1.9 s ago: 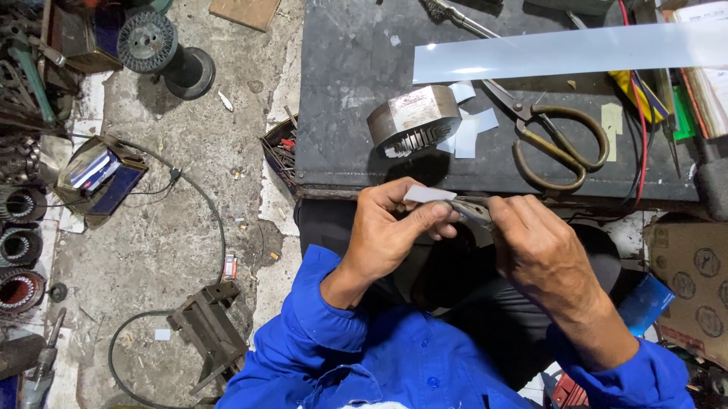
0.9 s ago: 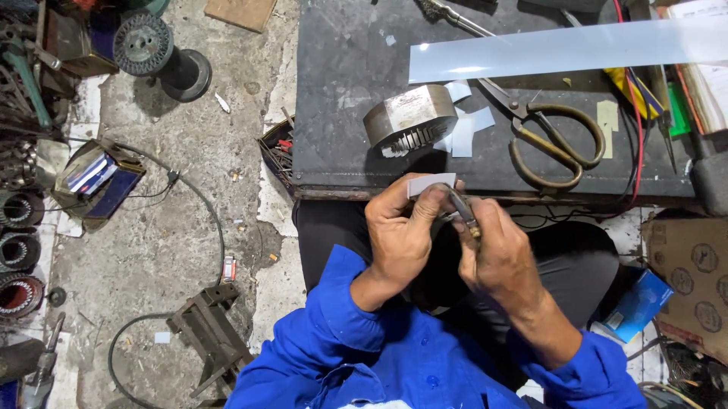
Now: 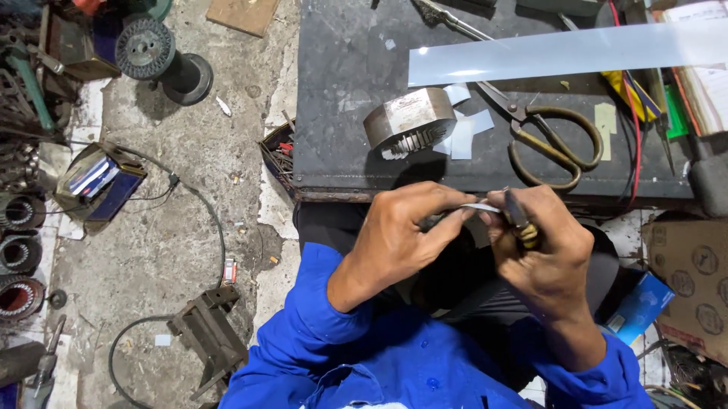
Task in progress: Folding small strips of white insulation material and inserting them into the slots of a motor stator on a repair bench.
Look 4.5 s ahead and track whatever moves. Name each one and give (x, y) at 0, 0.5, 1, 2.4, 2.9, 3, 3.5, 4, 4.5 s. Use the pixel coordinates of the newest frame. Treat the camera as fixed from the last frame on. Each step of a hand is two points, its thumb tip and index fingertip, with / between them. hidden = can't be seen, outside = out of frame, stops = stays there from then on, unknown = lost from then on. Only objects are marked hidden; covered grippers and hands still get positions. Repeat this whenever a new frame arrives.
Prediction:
small white insulation strip: (479, 208) (468, 204) (455, 211) (432, 199) (435, 198) (434, 198) (442, 197) (443, 195) (437, 181)
yellow-handled long-nose pliers: (521, 224) (542, 201) (525, 203) (493, 214) (495, 216) (493, 216) (497, 218) (488, 223) (472, 223)
left hand: (467, 211)/(478, 200) (472, 205)/(476, 202) (476, 224)/(467, 216) (450, 209)/(454, 201) (452, 206)/(452, 209) (451, 207)/(451, 209) (457, 206)/(454, 208) (458, 205)/(450, 206) (449, 184)/(455, 190)
right hand: (488, 211)/(492, 198) (485, 209)/(507, 189) (477, 210)/(494, 202) (524, 229)/(503, 207) (521, 226)/(505, 214) (514, 225)/(502, 212) (523, 225)/(508, 209) (512, 242)/(495, 212) (463, 229)/(470, 219)

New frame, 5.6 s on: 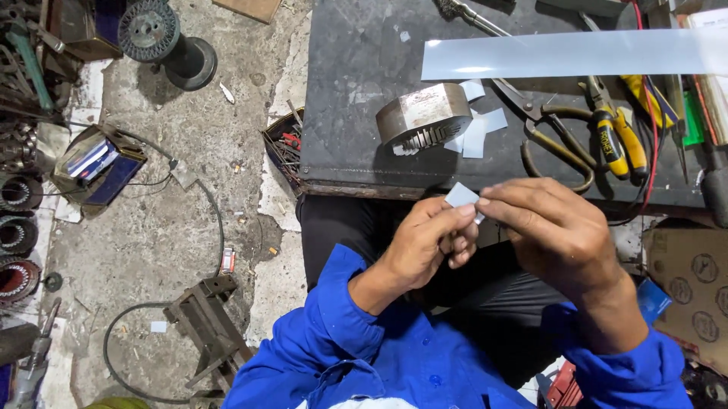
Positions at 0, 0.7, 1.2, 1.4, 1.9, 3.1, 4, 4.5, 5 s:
small white insulation strip: (463, 198) (480, 207) (477, 209) (470, 209) (467, 213) (460, 221) (452, 219) (447, 195) (426, 149)
left hand: (473, 208)/(464, 234) (469, 211)/(467, 204) (474, 227)/(467, 193) (478, 229)/(469, 189) (469, 226)/(465, 197) (460, 225)/(453, 214) (456, 226)/(450, 205) (420, 188)/(411, 165) (410, 108)/(399, 75)
right hand: (511, 208)/(483, 205) (471, 219)/(484, 203) (471, 222)/(467, 216) (470, 222)/(465, 217) (469, 220)/(465, 221) (460, 229)/(456, 215) (450, 225)/(455, 207) (447, 206)/(452, 183) (431, 152)/(432, 145)

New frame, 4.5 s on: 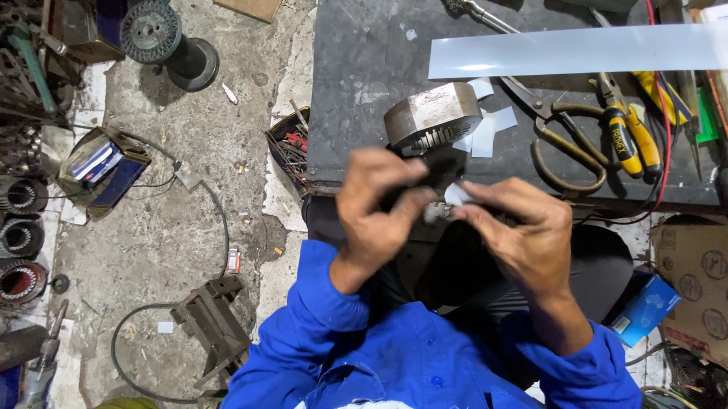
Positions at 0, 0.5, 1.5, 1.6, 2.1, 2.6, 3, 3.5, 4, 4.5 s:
small white insulation strip: (456, 195) (434, 149) (427, 144) (427, 145) (439, 158) (435, 152) (428, 148) hidden hidden hidden
metal motor stator: (432, 118) (430, 106) (430, 101) (430, 103) (431, 109) (438, 113) (436, 110) (440, 116) stops
small white insulation strip: (483, 137) (483, 137) (483, 137) (483, 137) (483, 137) (483, 137) (483, 137) (483, 137) (486, 140) (479, 216)
left hand: (430, 190)/(421, 166) (418, 108)/(406, 75) (421, 106)/(405, 73) (421, 107)/(405, 74) (427, 121)/(410, 81) (433, 131)/(419, 86) (428, 126)/(417, 82) (431, 138)/(421, 89) (406, 144)/(400, 85) (464, 195)/(469, 163)
right hand: (456, 207)/(461, 184) (439, 152)/(440, 145) (435, 144)/(439, 144) (433, 145)/(437, 146) (436, 163)/(438, 157) (435, 165)/(443, 164) (441, 148)/(451, 150) (524, 140)/(515, 127) (486, 140)/(497, 106) (517, 209)/(496, 216)

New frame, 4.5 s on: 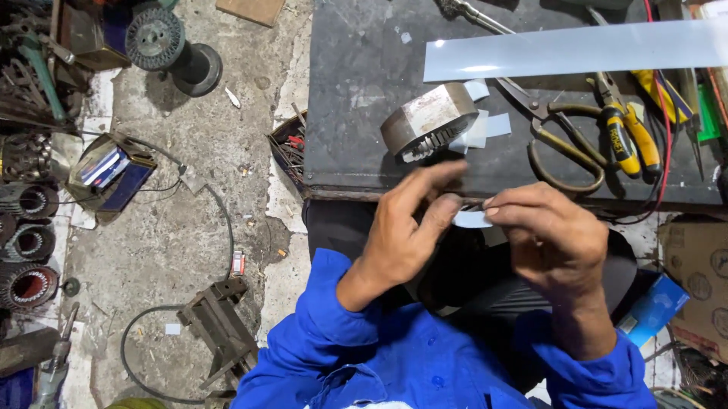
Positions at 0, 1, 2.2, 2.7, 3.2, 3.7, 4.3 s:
left hand: (455, 199)/(462, 166) (473, 201)/(478, 193) (476, 198)/(479, 198) (479, 203)/(481, 200) (479, 214)/(486, 211) (476, 210)/(477, 206) (475, 205)/(480, 192)
right hand: (510, 213)/(489, 220) (478, 218)/(476, 209) (487, 205)/(483, 210) (483, 216)/(481, 213) (486, 219)/(488, 221) (455, 221)/(475, 211) (491, 207)/(498, 204)

